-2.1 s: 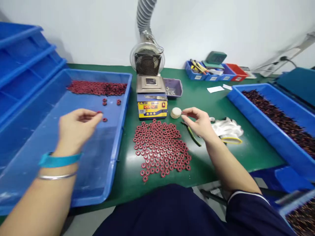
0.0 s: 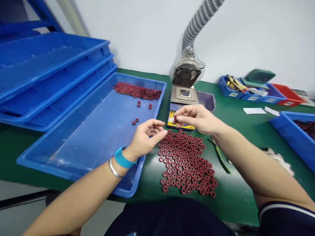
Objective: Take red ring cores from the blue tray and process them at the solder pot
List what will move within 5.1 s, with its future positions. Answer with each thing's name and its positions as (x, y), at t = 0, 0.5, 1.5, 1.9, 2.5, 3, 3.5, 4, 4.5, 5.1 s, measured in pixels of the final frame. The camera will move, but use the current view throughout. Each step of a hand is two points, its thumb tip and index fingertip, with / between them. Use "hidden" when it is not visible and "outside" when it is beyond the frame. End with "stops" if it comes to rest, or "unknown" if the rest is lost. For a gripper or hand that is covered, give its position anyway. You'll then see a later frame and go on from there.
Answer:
red ring core: (175, 120) (171, 127) (171, 132) (173, 132) (174, 130) (182, 113) (190, 85) (189, 84) (188, 83) (172, 137)
left hand: (168, 133)/(165, 126) (162, 132)/(157, 135) (163, 130)/(160, 134) (162, 136)/(164, 132) (166, 139)/(162, 141) (167, 137)/(165, 135) (170, 150)/(169, 144) (171, 152)/(169, 147) (172, 151)/(170, 145) (178, 144)/(169, 138)
right hand: (176, 120)/(175, 118) (172, 129)/(171, 125) (171, 137)/(170, 133) (172, 136)/(171, 134) (173, 130)/(173, 130) (180, 113)/(181, 117) (189, 84)/(191, 83) (186, 89)/(188, 85) (185, 84)/(189, 85) (171, 139)/(172, 135)

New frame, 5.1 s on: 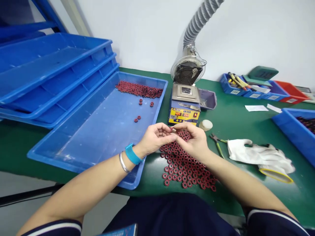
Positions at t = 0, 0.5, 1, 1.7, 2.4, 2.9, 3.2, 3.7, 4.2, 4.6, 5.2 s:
red ring core: (174, 131) (143, 114) (133, 123) stops
red ring core: hidden hidden (204, 142) (206, 100) (189, 86) (189, 84) (190, 82) (176, 134) (129, 112) (129, 123) (131, 123)
left hand: (179, 138)/(170, 133) (147, 117)/(142, 115) (133, 126)/(130, 124) (175, 148)/(173, 140) (173, 153)/(171, 144) (173, 154)/(171, 144) (175, 147)/(173, 139) (181, 141)/(174, 135) (131, 115)/(128, 114) (129, 126)/(127, 123) (141, 117)/(134, 110)
right hand: (172, 134)/(174, 131) (203, 133)/(203, 131) (204, 146)/(204, 142) (206, 103)/(206, 101) (188, 84)/(190, 79) (186, 87)/(187, 82) (186, 80)/(192, 83) (176, 137)/(175, 135) (210, 139)/(210, 137) (206, 141)/(203, 137) (205, 135)/(205, 132)

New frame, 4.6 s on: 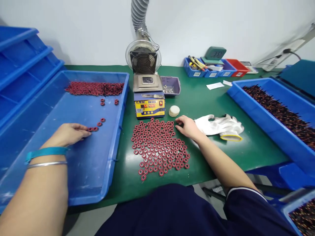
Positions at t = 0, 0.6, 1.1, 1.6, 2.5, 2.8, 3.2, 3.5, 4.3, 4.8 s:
red ring core: (176, 123) (176, 119) (149, 118) (146, 129) (152, 74) (151, 74) (149, 75) (146, 76) (105, 121) hidden
left hand: (91, 134)/(87, 131) (99, 120)/(88, 114) (138, 139)/(130, 133) (101, 118)/(105, 138) (145, 145)/(140, 145) (146, 146)/(141, 145) (145, 146)/(141, 145) (141, 137)/(138, 135) (100, 124)/(97, 121) unknown
right hand: (177, 127)/(175, 123) (172, 122)/(173, 119) (140, 120)/(137, 114) (134, 129)/(134, 126) (147, 75)/(148, 69) (145, 75)/(148, 71) (145, 74)/(148, 70) (136, 77)/(141, 75) (180, 135)/(180, 131) (192, 158)/(191, 152)

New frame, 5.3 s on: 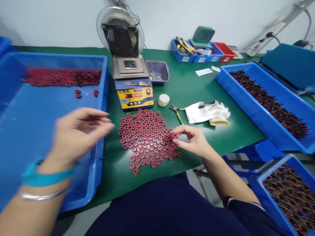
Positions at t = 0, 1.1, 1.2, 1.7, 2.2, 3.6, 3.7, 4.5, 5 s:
red ring core: (174, 136) (134, 125) (133, 119) (129, 56) (128, 52) (95, 112) stops
left hand: (126, 130)/(118, 121) (97, 116)/(100, 130) (111, 122)/(111, 130) (137, 144)/(132, 139) (137, 145)/(134, 140) (92, 117)/(88, 121) (88, 118)/(82, 124) (90, 115)/(88, 119) (91, 117)/(88, 119)
right hand: (173, 141)/(173, 136) (132, 132)/(134, 125) (129, 127)/(130, 120) (123, 59)/(127, 57) (124, 48)/(129, 46) (79, 114)/(101, 116) (79, 114)/(101, 114) (75, 113)/(99, 115) (78, 113)/(99, 117)

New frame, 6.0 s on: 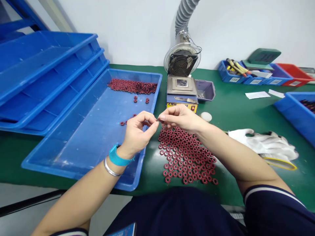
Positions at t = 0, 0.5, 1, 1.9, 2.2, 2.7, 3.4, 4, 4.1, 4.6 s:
red ring core: (160, 120) (160, 120) (162, 112) (171, 90) (184, 69) (179, 75) (179, 83) (177, 95) (175, 110) (171, 131)
left hand: (159, 124)/(155, 127) (159, 123)/(156, 122) (155, 121)/(149, 124) (172, 140)/(166, 142) (173, 152)/(170, 147) (173, 153)/(170, 148) (173, 154)/(171, 147) (174, 138)/(171, 131) (175, 136)/(170, 128) (179, 136)/(170, 134)
right hand: (158, 118)/(162, 122) (156, 119)/(161, 123) (161, 110)/(161, 114) (169, 85)/(171, 91) (182, 68)/(184, 70) (179, 75)/(181, 67) (177, 78)/(179, 70) (175, 96)/(177, 96) (174, 113)/(174, 110) (173, 139)/(170, 135)

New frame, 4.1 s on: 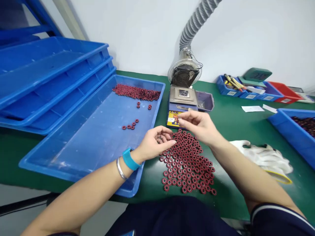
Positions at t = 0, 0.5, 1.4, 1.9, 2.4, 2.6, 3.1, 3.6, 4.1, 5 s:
red ring core: (179, 119) (175, 138) (155, 123) (123, 127) stops
red ring core: hidden hidden hidden (211, 162) (217, 158) (204, 155) (178, 152) (182, 150) (178, 146) (185, 145)
left hand: (177, 143)/(172, 135) (182, 144)/(173, 141) (154, 124)/(150, 122) (120, 133)/(120, 128) unknown
right hand: (178, 122)/(178, 118) (175, 146)/(173, 142) (217, 168)/(213, 163) (216, 168)/(210, 161) (215, 162)/(215, 159) (205, 160)/(205, 157) (179, 155)/(181, 157) (184, 154)/(188, 155) (180, 151)/(182, 150) (182, 151)/(186, 145)

